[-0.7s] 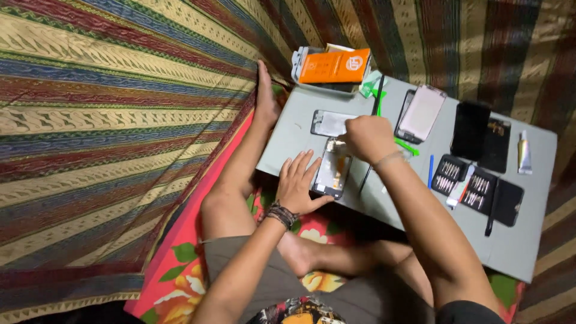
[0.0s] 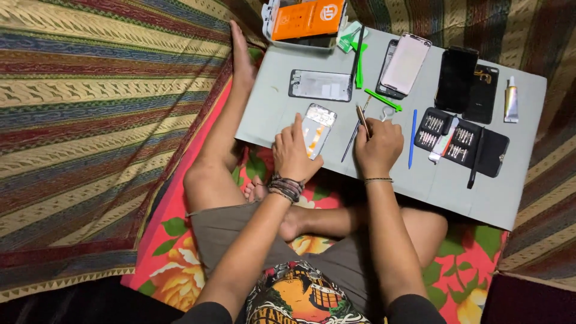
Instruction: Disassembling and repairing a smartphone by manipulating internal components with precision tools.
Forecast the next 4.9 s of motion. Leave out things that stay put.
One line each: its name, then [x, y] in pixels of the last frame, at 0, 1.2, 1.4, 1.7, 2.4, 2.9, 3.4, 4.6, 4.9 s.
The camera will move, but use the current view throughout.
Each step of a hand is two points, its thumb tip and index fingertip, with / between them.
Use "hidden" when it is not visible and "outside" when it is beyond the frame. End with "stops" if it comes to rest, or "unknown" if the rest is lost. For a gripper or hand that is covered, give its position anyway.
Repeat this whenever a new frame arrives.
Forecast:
opened smartphone with orange flex cable: [315, 131] [348, 134] [348, 140] [344, 143] [346, 144] [345, 146] [346, 147] [344, 152] [341, 151]
left hand: [318, 158]/[297, 115] [347, 143]/[346, 127] [342, 146]/[345, 127] [337, 151]/[332, 126] [331, 151]/[326, 126] [330, 150]/[326, 128] [333, 152]/[329, 127] [340, 156]/[328, 129] [338, 157]/[332, 130]
right hand: [361, 128]/[367, 123] [369, 139]/[382, 113] [372, 143]/[381, 117] [367, 143]/[373, 118] [373, 148]/[382, 119] [373, 150]/[381, 122] [372, 151]/[382, 121] [372, 157]/[379, 126] [367, 154]/[371, 127]

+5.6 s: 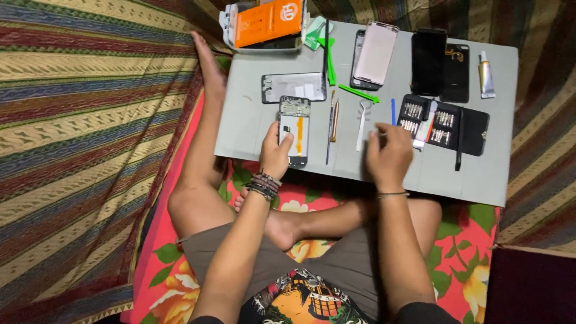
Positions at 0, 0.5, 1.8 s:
silver tweezers: [361, 130] [361, 130] [295, 115]
right hand: [372, 134]/[375, 128] [382, 130]/[387, 120] [310, 123]/[307, 115]

